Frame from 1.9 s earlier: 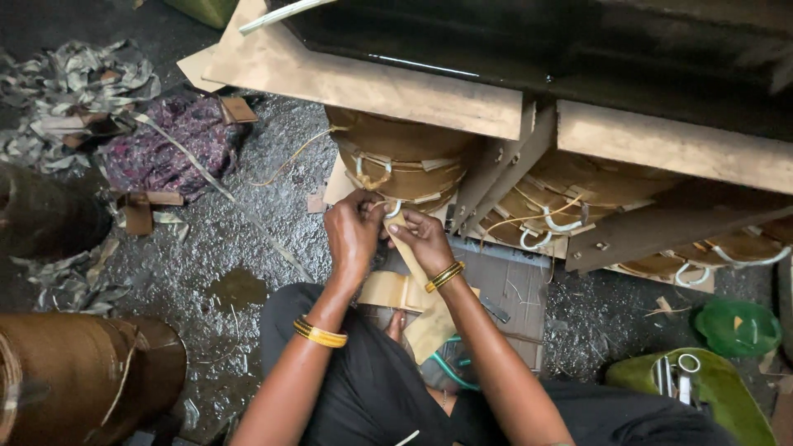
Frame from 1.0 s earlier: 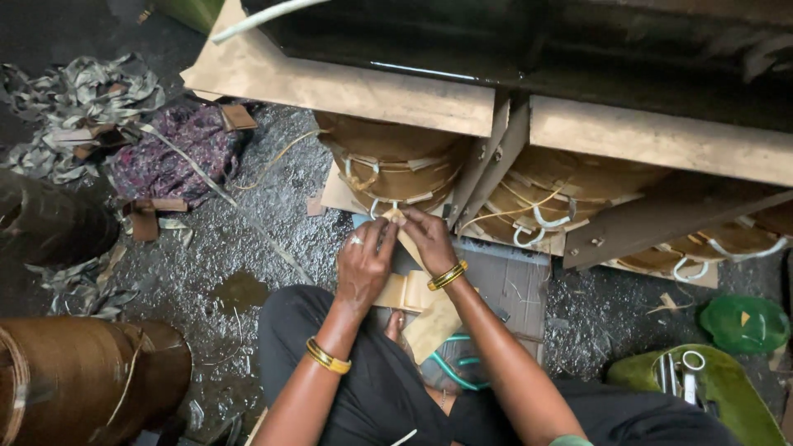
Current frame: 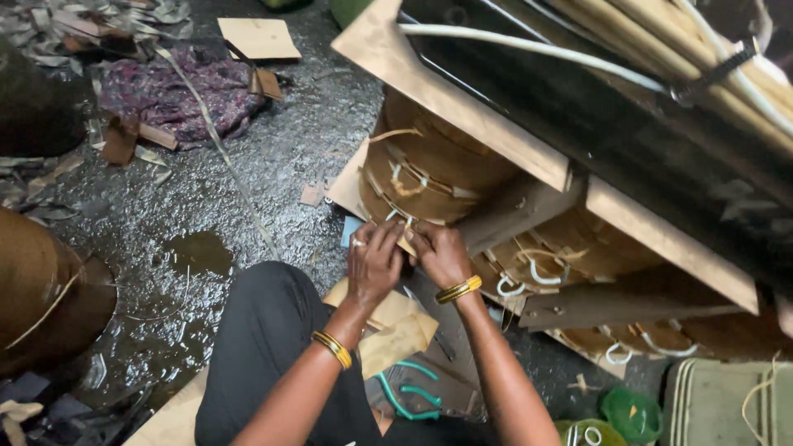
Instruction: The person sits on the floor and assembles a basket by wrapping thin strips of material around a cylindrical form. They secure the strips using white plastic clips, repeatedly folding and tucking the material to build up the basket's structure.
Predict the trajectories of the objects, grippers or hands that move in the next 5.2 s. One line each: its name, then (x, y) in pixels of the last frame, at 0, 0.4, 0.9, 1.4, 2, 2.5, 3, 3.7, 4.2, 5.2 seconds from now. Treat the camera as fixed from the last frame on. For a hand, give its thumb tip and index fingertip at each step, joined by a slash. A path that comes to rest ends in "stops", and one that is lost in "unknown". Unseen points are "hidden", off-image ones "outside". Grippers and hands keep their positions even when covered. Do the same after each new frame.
tan paper strip: (406, 240) (398, 219) (403, 219) (398, 230) (396, 241) (388, 242) (399, 211) (410, 219) (392, 258) (399, 226)
left hand: (392, 249)/(399, 224) (404, 227)/(394, 222) (395, 242)/(394, 225) (398, 244)/(389, 231) (401, 253)/(391, 253) (388, 227)/(399, 235) (400, 222)/(400, 222) (392, 236)/(396, 218) (397, 239)/(392, 240) (393, 228)/(397, 221)
right hand: (409, 236)/(410, 237) (421, 237)/(415, 225) (402, 229)/(405, 218) (406, 230)/(402, 219) (408, 231)/(405, 224) (415, 240)/(408, 224) (414, 230)/(420, 227) (403, 233)/(401, 228) (418, 252)/(405, 227) (394, 239)/(405, 225)

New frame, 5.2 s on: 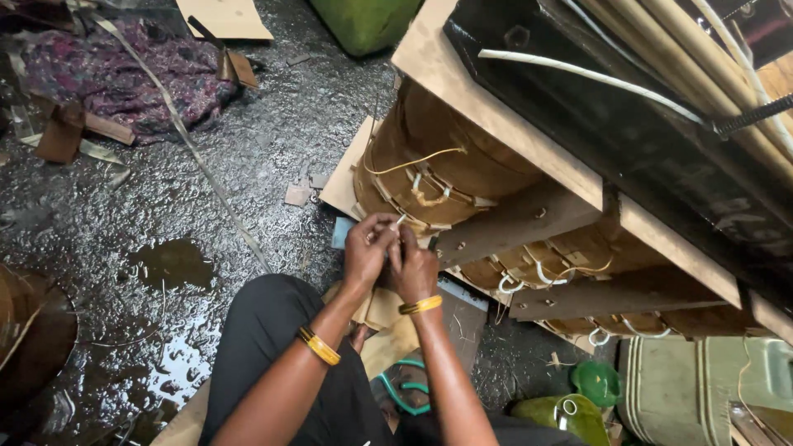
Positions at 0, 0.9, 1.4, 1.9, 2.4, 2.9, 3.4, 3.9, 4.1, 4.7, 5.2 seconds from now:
tan paper strip: (399, 228) (393, 236) (392, 244) (410, 231) (390, 234) (383, 222) (389, 226) (395, 229) (381, 230) (362, 228) (379, 231)
left hand: (394, 231)/(398, 224) (393, 236)/(386, 232) (396, 221)/(398, 234) (398, 227)/(398, 224) (389, 229)/(393, 218) (386, 214)/(376, 213) (394, 221)/(384, 222) (389, 229)/(390, 226) (372, 229)/(370, 223) (353, 223)/(356, 222) (377, 227)/(376, 226)
right hand: (394, 241)/(403, 227) (402, 238)/(397, 234) (398, 246)/(402, 226) (404, 240)/(412, 241) (388, 241)/(389, 228) (393, 240)/(393, 230) (381, 243)/(393, 229) (387, 244)/(388, 238) (404, 314)/(419, 291) (590, 387)/(605, 371) (605, 387)/(630, 375)

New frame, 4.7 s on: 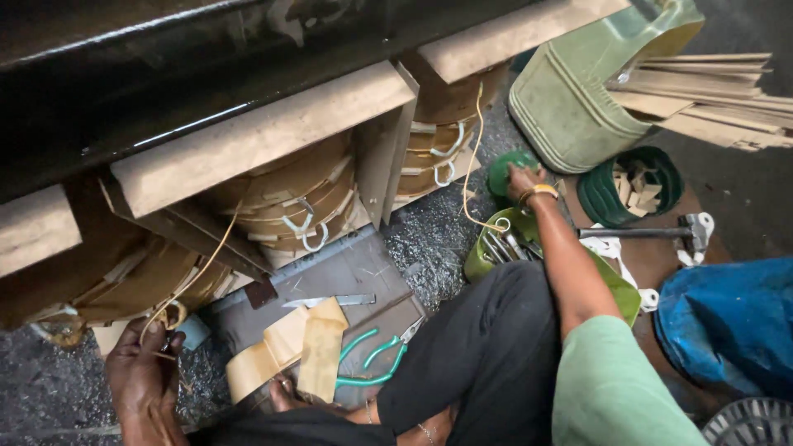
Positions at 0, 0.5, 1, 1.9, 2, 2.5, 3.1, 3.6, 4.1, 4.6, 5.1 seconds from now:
tan paper strip: (171, 315) (169, 311) (147, 321) (146, 325) (153, 325) (147, 328) (142, 327) (149, 319) (145, 328) (179, 310) (164, 316)
left hand: (155, 323)/(157, 319) (172, 306)/(174, 303) (177, 288)/(179, 284) (186, 291)/(182, 282) (186, 291)/(181, 283) (179, 301)/(170, 294) (154, 317)/(165, 310) (179, 303)/(175, 292) (183, 298)/(184, 291) (191, 293)/(184, 295) (243, 320)/(233, 325)
right hand: (504, 179)/(504, 153) (508, 171)/(517, 138) (181, 316)/(193, 281) (186, 296)/(177, 290) (192, 315)/(177, 308) (212, 321)/(190, 307) (186, 304)/(189, 284) (187, 288)/(188, 285) (184, 326)/(172, 309) (245, 312)/(233, 286) (322, 334)/(322, 317)

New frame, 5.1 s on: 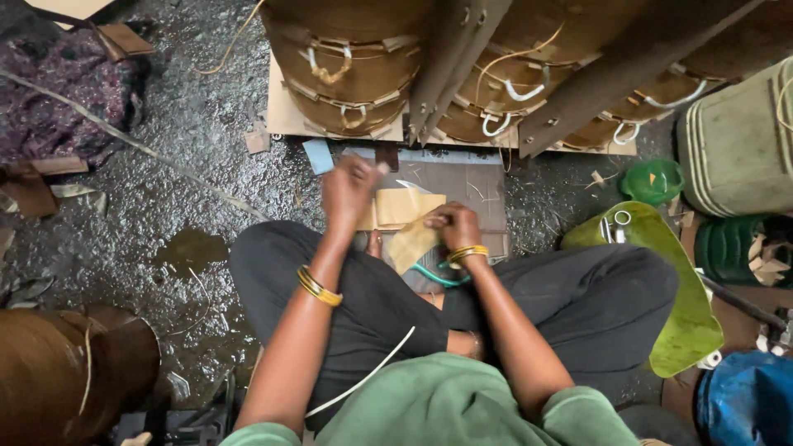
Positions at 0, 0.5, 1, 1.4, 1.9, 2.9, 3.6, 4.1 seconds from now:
tan paper strip: (414, 242) (514, 240) (619, 283) (630, 300) (654, 310) (463, 280) (458, 213) (526, 242)
left hand: (382, 170)/(369, 171) (477, 231)/(469, 233) (575, 261)/(581, 257) (579, 278)/(595, 280) (598, 300)/(604, 293) (446, 285)/(451, 288) (464, 239)/(474, 233) (511, 207)/(516, 191)
right hand: (424, 222)/(430, 208) (539, 233)/(541, 228) (644, 287)/(637, 279) (662, 324)/(653, 311) (724, 315)/(742, 294) (630, 182)/(647, 153) (664, 177)/(672, 156) (576, 245)/(570, 209)

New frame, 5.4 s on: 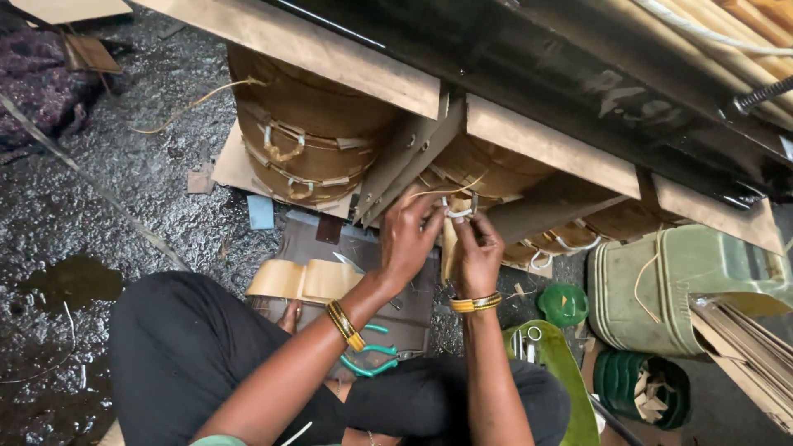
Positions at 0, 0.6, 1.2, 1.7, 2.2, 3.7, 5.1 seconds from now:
tan paper strip: (452, 238) (457, 229) (467, 225) (465, 230) (469, 224) (469, 210) (464, 221)
left hand: (442, 208)/(444, 190) (448, 205)/(448, 191) (440, 214)/(446, 206) (435, 247)/(449, 225) (454, 225)/(463, 205) (454, 207)/(461, 198) (450, 210)/(450, 203)
right hand: (458, 218)/(458, 208) (448, 234)/(465, 209) (464, 234)/(466, 218) (465, 236)/(465, 228) (462, 232)/(463, 223) (477, 211)/(476, 202) (476, 210)/(483, 230)

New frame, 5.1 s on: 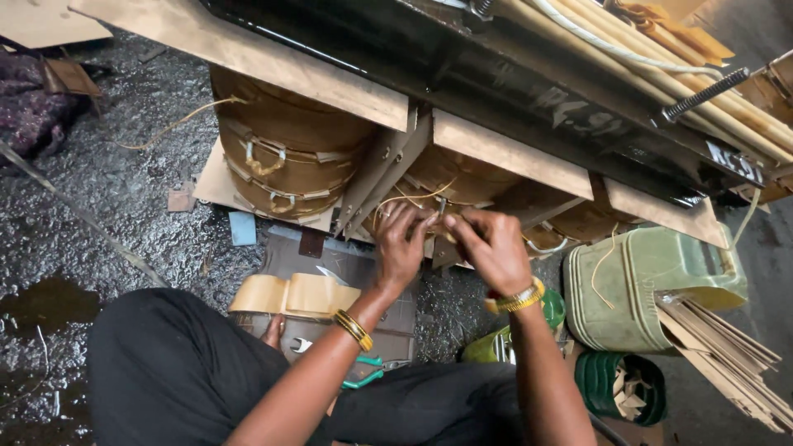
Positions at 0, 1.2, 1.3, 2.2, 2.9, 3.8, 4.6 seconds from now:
tan paper strip: (440, 228) (442, 220) (442, 220) (444, 221) (427, 209) (435, 216) (429, 224)
left hand: (426, 219)/(426, 212) (436, 224)/(434, 212) (435, 215)/(433, 208) (430, 209)/(428, 207) (428, 220)/(423, 213) (426, 224)/(438, 218) (442, 228)/(447, 233)
right hand: (450, 217)/(457, 236) (445, 225)/(442, 211) (440, 231)/(440, 213) (448, 222)/(442, 224) (436, 199)/(443, 200) (453, 227)/(438, 209) (454, 239)/(425, 200)

